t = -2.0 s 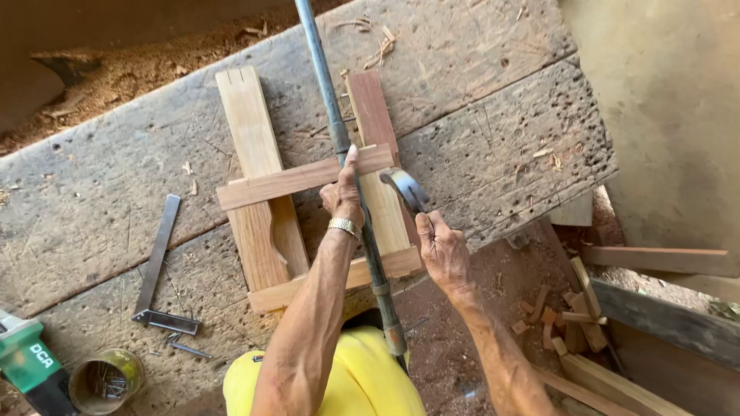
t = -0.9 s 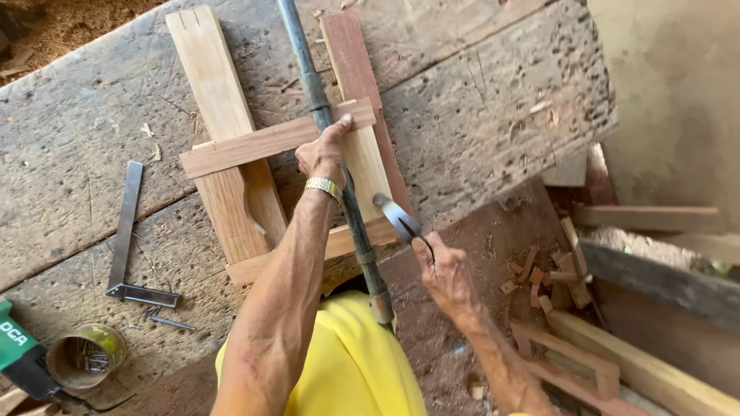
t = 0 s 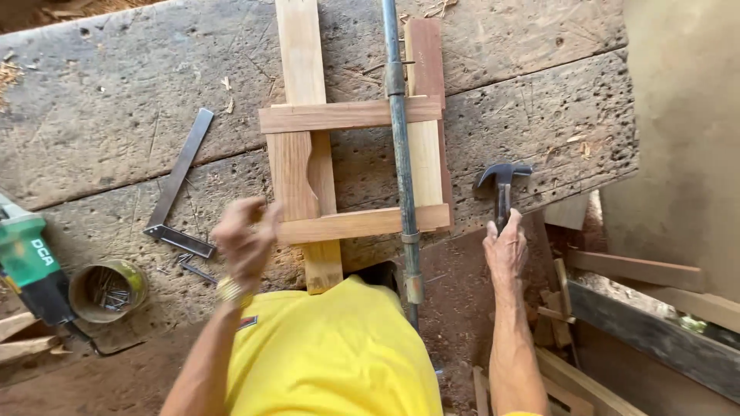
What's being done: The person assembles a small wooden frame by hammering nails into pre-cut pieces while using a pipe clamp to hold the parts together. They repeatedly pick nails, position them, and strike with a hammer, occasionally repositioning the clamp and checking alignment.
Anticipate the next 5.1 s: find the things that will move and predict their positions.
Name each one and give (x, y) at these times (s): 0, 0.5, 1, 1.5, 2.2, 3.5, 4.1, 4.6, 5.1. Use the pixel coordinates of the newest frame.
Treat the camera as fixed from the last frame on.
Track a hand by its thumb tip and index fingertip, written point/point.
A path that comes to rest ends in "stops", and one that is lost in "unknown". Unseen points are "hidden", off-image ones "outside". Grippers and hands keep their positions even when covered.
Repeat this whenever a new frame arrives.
claw hammer: (503, 196) (517, 217) (514, 216) (504, 227) (498, 225) (485, 224) (494, 235) (510, 193) (470, 154)
small steel nail: hidden hidden hidden hidden (340, 184) (426, 117) (437, 115) stops
left hand: (278, 201)/(268, 200) (217, 273)/(205, 265) (207, 274)/(198, 262) (198, 270)/(197, 272) (353, 188)/(338, 166) (427, 116)/(435, 108) (444, 109)/(444, 102) (444, 108)/(448, 101) (439, 111)/(441, 97)
right hand: (491, 226)/(511, 209) (502, 233)/(529, 205) (490, 234)/(526, 211) (486, 241)/(521, 218) (471, 245)/(505, 220) (461, 249)/(493, 223) (477, 245)/(499, 262) (481, 218)/(486, 209) (463, 195)/(478, 161)

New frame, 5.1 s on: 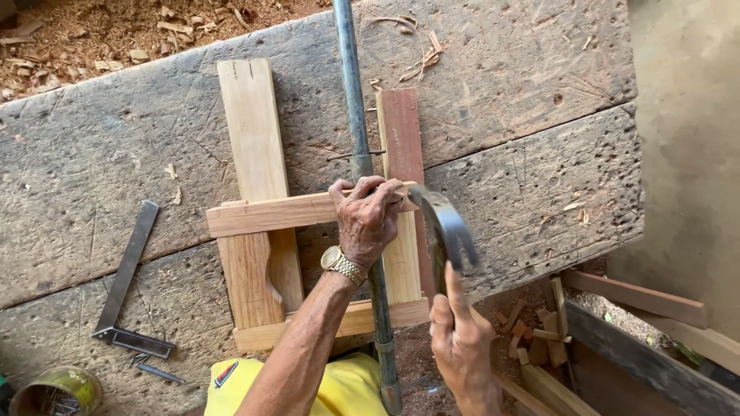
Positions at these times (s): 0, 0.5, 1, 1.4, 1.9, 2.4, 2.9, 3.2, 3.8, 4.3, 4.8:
claw hammer: (442, 248) (438, 243) (434, 240) (502, 276) (434, 234) (427, 225) (431, 230) (437, 241) (449, 222) (462, 196) (464, 240)
left hand: (402, 194)/(403, 181) (392, 199)/(400, 181) (410, 228)/(357, 180) (405, 227)/(358, 172) (406, 229)/(361, 175) (406, 225)/(358, 176) (407, 223)/(360, 172) (405, 224)/(359, 173) (398, 225)/(359, 171) (422, 225)/(374, 159) (162, 391)/(144, 389)
right hand: (434, 298)/(450, 265) (437, 296)/(449, 258) (439, 285)/(447, 251) (471, 320)/(491, 301) (435, 279)/(441, 248) (431, 271)/(434, 237) (426, 282)/(439, 254) (438, 281)/(445, 263) (447, 277)/(457, 245) (464, 237)/(465, 216) (470, 265)/(478, 230)

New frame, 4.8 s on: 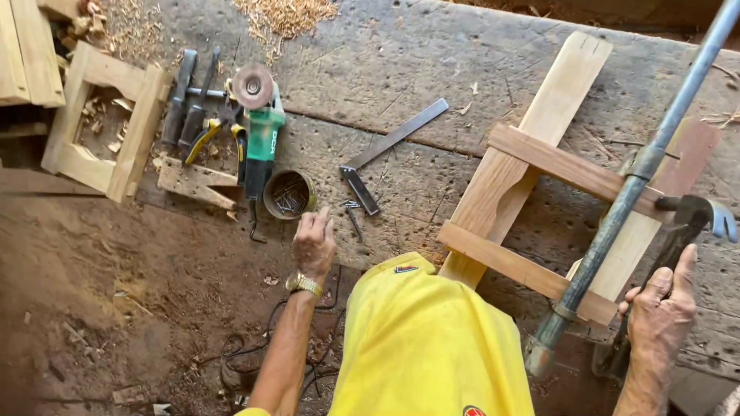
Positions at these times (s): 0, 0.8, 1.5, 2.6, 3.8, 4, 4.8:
claw hammer: (673, 248) (686, 256) (655, 245) (660, 251) (670, 252) (679, 264) outside
small steel nail: hidden hidden (565, 208) (690, 173) (656, 179) stops
left hand: (332, 219)/(328, 207) (348, 196)/(344, 199) (548, 220)/(547, 200) (652, 186)/(667, 172) (636, 189)/(653, 173) (623, 212)/(646, 160) (613, 234)/(618, 179)
right hand: (666, 271)/(694, 247) (678, 278)/(713, 255) (649, 272)/(669, 251) (637, 282)/(669, 266) (640, 291)/(677, 268) (644, 300)/(687, 277) (686, 317)/(737, 297)

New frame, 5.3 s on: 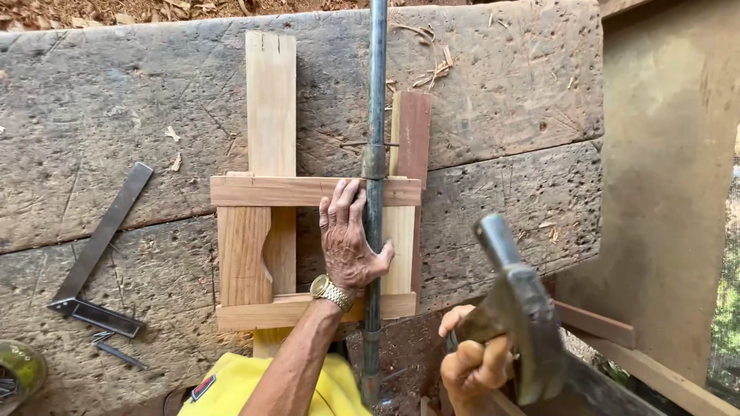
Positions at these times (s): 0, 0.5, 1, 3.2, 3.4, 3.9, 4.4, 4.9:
claw hammer: (509, 318) (447, 255) (412, 224) outside outside outside outside (465, 410)
small steel nail: hidden hidden hidden hidden hidden hidden (404, 387) (420, 375)
left hand: (389, 242)/(366, 190) (390, 237)/(367, 185) (387, 239)/(366, 187) (129, 334)/(128, 337) (108, 324)/(110, 317) (137, 375)/(123, 378) (399, 398)/(394, 371) (412, 386)/(410, 358)
right hand: (465, 336)/(466, 335) (431, 289)/(433, 270) (419, 271)/(426, 241) outside outside outside outside outside/(470, 395)

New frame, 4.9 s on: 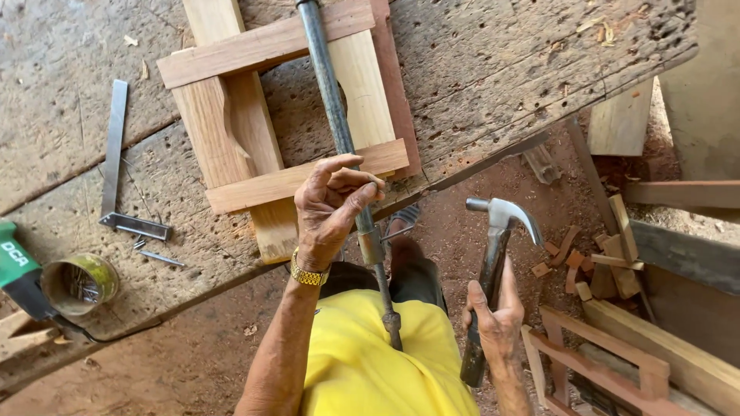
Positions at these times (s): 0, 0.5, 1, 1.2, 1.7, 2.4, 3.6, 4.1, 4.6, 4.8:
claw hammer: (494, 260) (476, 236) (466, 229) (456, 221) (439, 203) (410, 192) (466, 229) (468, 233) (421, 202) (422, 201)
small steel nail: (380, 184) (381, 150) (386, 145) (385, 145) (382, 144) (378, 146) (377, 155) (377, 155) hidden hidden
left hand: (373, 195)/(358, 161) (386, 147)/(384, 149) (385, 145)/(387, 136) (386, 148)/(387, 136) (383, 148)/(386, 139) (378, 153)/(384, 134) (371, 190)/(340, 148) stops
right hand: (471, 287)/(504, 248) (453, 267)/(484, 226) (446, 259)/(474, 223) (437, 253)/(465, 215) (419, 242)/(450, 203) (415, 235)/(422, 199) (444, 276)/(455, 257) (437, 263)/(449, 247) (417, 243)/(421, 217) (420, 250)/(426, 223)

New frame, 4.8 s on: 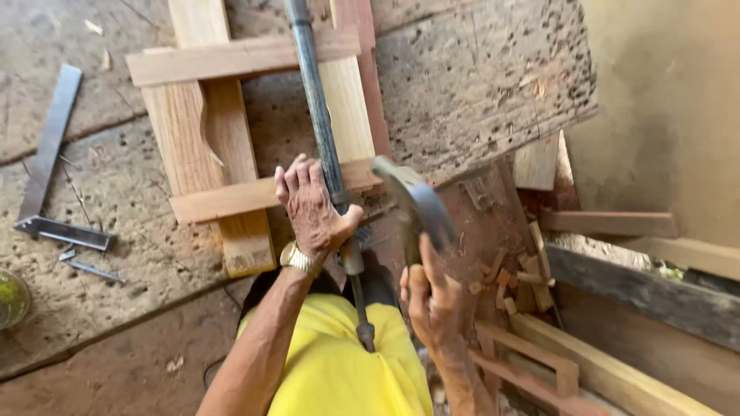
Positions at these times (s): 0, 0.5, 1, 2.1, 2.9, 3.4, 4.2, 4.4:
claw hammer: (417, 222) (447, 249) (438, 260) (417, 192) (430, 188) (427, 191) (440, 215) (469, 232)
small steel nail: hidden hidden hidden hidden hidden (141, 238) (382, 163) (383, 161)
left hand: (356, 207)/(327, 162) (354, 205)/(326, 160) (355, 204)/(324, 156) (320, 214)/(280, 186) (89, 228)/(98, 230) (134, 245)/(124, 245) (383, 163)/(386, 161) (382, 162)/(387, 159)
right hand: (412, 271)/(423, 243) (422, 281)/(435, 265) (419, 276)/(419, 249) (429, 238)/(426, 197) (445, 226)/(440, 188) (435, 237)/(433, 203) (445, 245)/(449, 213) (466, 269)/(479, 233)

